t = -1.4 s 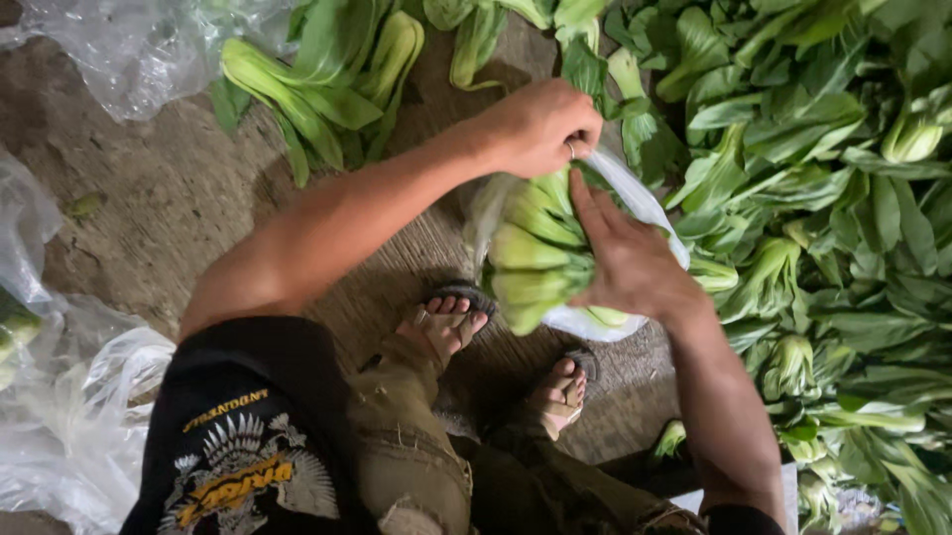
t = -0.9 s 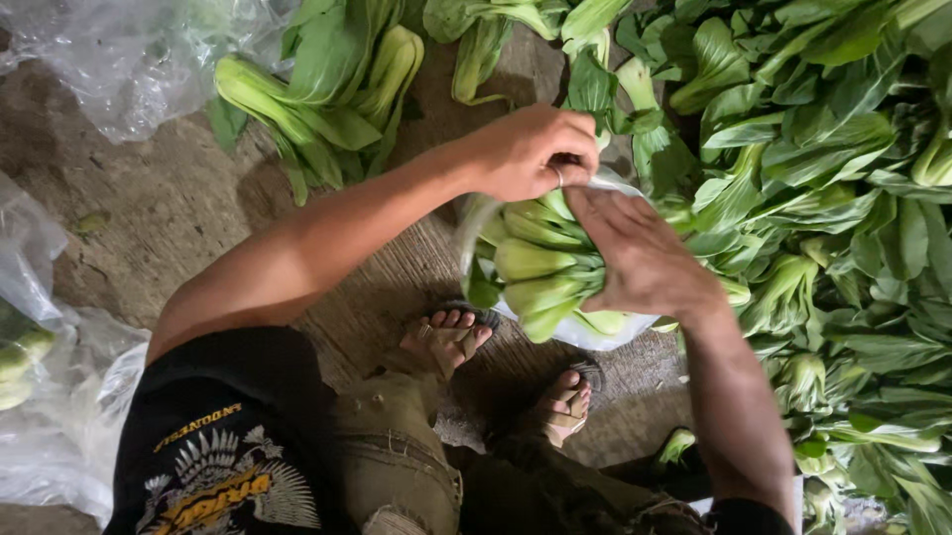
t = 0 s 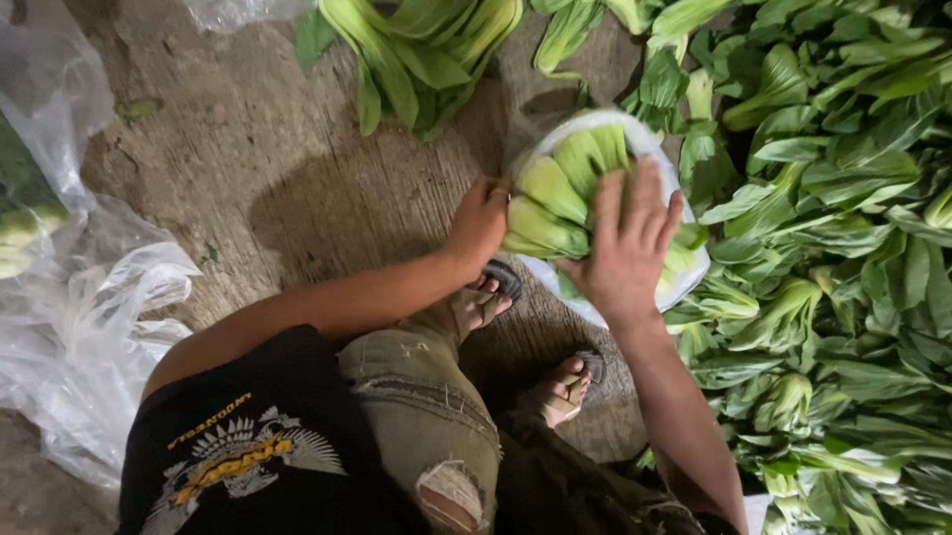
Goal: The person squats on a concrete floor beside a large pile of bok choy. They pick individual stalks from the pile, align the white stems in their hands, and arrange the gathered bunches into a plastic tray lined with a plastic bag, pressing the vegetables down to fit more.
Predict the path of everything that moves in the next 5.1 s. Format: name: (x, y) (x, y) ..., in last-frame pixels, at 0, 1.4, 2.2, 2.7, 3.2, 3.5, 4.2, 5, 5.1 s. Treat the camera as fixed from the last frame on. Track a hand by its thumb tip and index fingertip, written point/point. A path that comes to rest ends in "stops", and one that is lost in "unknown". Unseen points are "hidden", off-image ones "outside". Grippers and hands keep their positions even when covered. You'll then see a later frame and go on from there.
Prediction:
bunch of bok choy: (580, 193) (607, 191) (595, 187) (591, 187) (593, 198) (593, 200) (662, 157) (606, 199) (605, 200)
left hand: (504, 182)/(509, 184) (532, 205)/(534, 207) (536, 201)/(513, 180) (531, 209)/(520, 195) (508, 217)/(492, 201) (518, 184)/(490, 192) (661, 117)/(660, 125) (558, 219)/(527, 227) (583, 192)/(547, 207)
right hand: (555, 260)/(613, 169) (558, 237)/(588, 210) (548, 215)/(590, 157) (537, 213)/(594, 158) (523, 240)/(567, 176) (558, 234)/(587, 189) (653, 166)/(687, 102) (558, 245)/(576, 208) (561, 242)/(580, 206)

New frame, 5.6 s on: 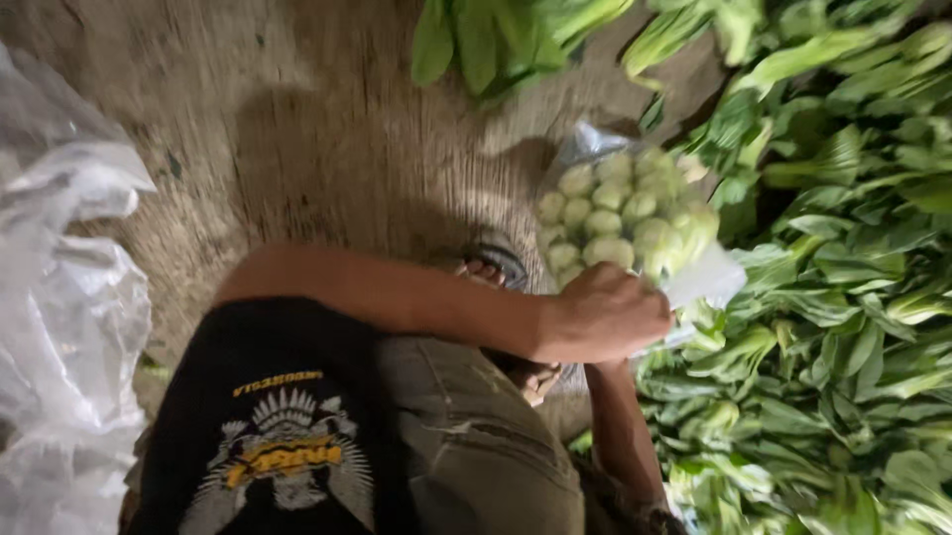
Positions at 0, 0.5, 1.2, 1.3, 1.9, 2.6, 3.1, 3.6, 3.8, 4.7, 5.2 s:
clear plastic bag of bok choy: (632, 230) (633, 224) (629, 253) (634, 229) (629, 265) (631, 266) (620, 269) (598, 250) (597, 250) (616, 263) (612, 263)
left hand: (639, 315)/(637, 308) (624, 278)/(600, 272) (661, 221)/(671, 210) (658, 247)/(661, 233) (554, 305)/(599, 282) (616, 260)/(648, 240) (566, 323)/(612, 318) (573, 298)/(631, 264) (578, 276)/(630, 243) (553, 256)/(607, 224) (553, 305)/(601, 294)
right hand: (579, 286)/(592, 269) (591, 289)/(608, 268) (628, 243)/(650, 235) (614, 247)/(636, 234) (586, 269)/(633, 233) (603, 241)/(608, 196) (652, 336)/(675, 330) (648, 302)/(659, 300) (640, 289)/(644, 287) (693, 269)/(701, 272) (631, 343)/(641, 322)

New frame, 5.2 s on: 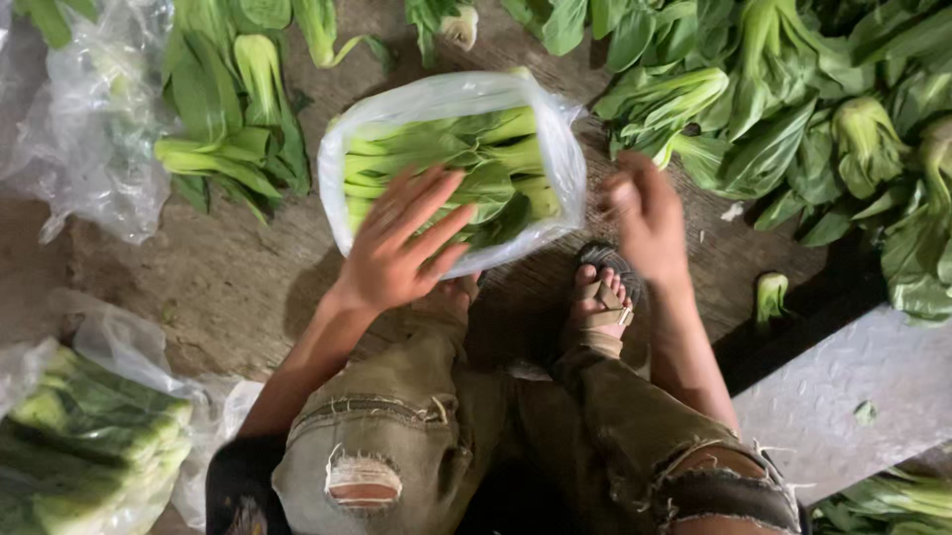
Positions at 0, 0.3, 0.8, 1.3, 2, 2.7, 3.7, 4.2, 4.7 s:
clear plastic bag of bok choy: (451, 171) (452, 176) (444, 121) (443, 155) (401, 156) (443, 106) (456, 122) (407, 174) (468, 172)
left hand: (460, 245)/(467, 202) (360, 219)/(311, 190) (289, 114)/(293, 97) (343, 149)/(307, 119) (520, 195)/(527, 192) (608, 155)/(591, 160) (495, 162)/(455, 138) (399, 221)/(353, 181) (502, 217)/(510, 171)
right hand: (609, 184)/(620, 150) (555, 188)/(581, 145) (598, 105)/(592, 112) (600, 156)/(607, 112) (515, 185)/(475, 162) (515, 132)/(505, 106) (533, 170)/(524, 138) (571, 211)/(556, 191) (554, 111)/(578, 18)

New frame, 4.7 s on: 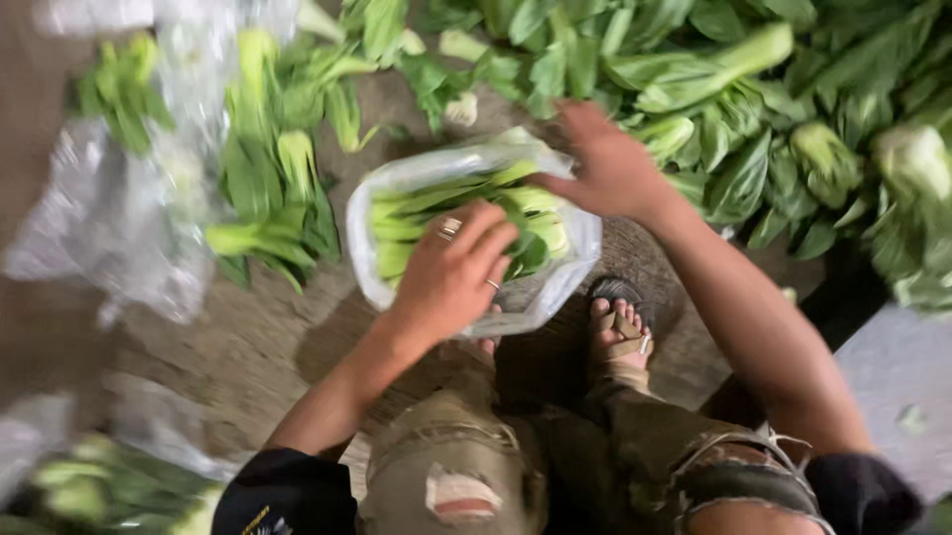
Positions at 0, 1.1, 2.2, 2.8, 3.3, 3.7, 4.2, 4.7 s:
bunch of white-stemmed bok choy: (721, 67) (722, 65) (681, 250) (634, 134) (644, 234) (640, 217) (675, 219) (701, 245)
left hand: (507, 266)/(510, 226) (699, 77)/(703, 60) (700, 307)/(754, 166) (614, 135)/(621, 55) (639, 221)/(650, 185) (648, 239)/(659, 170) (676, 263)/(687, 175) (680, 310)/(703, 179)
right hand: (541, 178)/(550, 108) (862, 209)/(951, 189) (764, 285)/(740, 175) (638, 260)/(657, 203) (947, 123)/outside (950, 226)/outside (705, 249)/(774, 201) (681, 267)/(751, 209)

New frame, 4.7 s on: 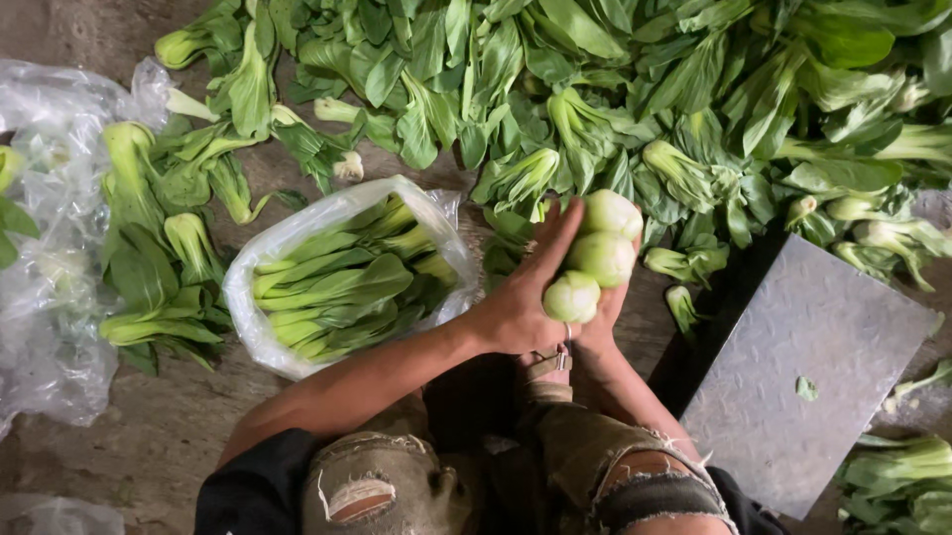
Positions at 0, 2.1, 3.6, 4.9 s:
bunch of white-stemmed bok choy: (592, 260) (409, 235) (448, 253) (362, 192)
left hand: (583, 325)/(574, 202) (450, 338)/(444, 223) (486, 338)/(434, 198) (407, 255)/(407, 202)

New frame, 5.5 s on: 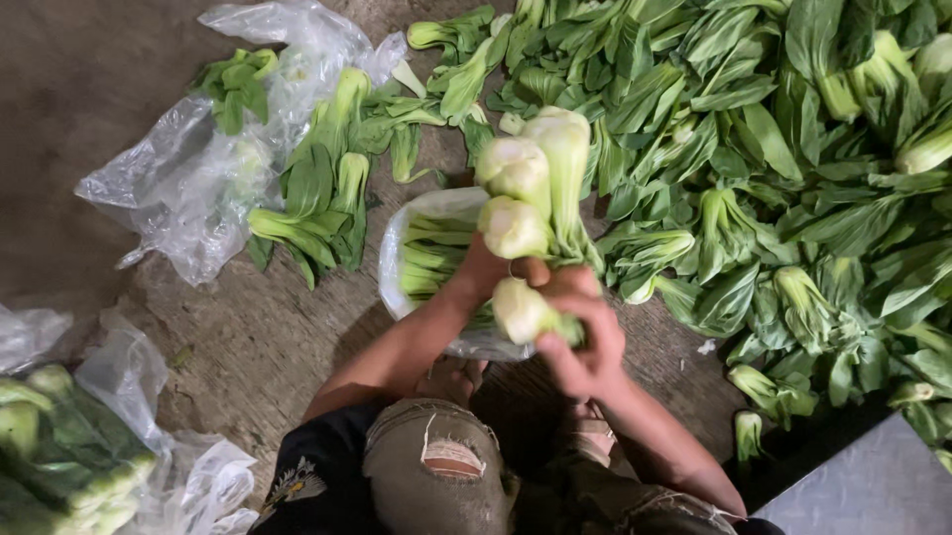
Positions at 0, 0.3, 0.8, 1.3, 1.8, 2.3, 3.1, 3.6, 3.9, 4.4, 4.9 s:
clear plastic bag of bok choy: (446, 270) (446, 270) (446, 270) (460, 261) (466, 248) (468, 258) (461, 258) (462, 244) (447, 245) (457, 254) (456, 256)
bunch of white-stemmed bok choy: (533, 208) (539, 193) (467, 233) (522, 254) (515, 263) (498, 265) (474, 276) (466, 264) (470, 261) (453, 266) (427, 264)
left hand: (538, 263)/(518, 180) (542, 270)/(510, 143) (502, 291)/(459, 166) (519, 296)/(530, 227) (496, 282)/(554, 257) (482, 275)/(538, 247) (481, 300)/(499, 252) (474, 262)/(480, 220) (478, 263)/(478, 219) (494, 315)/(497, 270) (468, 331)/(495, 292)
right hand: (546, 339)/(557, 307) (559, 280)/(573, 261) (522, 361)/(511, 304) (544, 227)/(557, 198) (575, 215)/(564, 202) (570, 244)/(561, 219) (531, 325)/(552, 310) (544, 301)/(546, 301) (517, 304)/(530, 292) (512, 335)/(524, 339) (493, 360)/(517, 356)

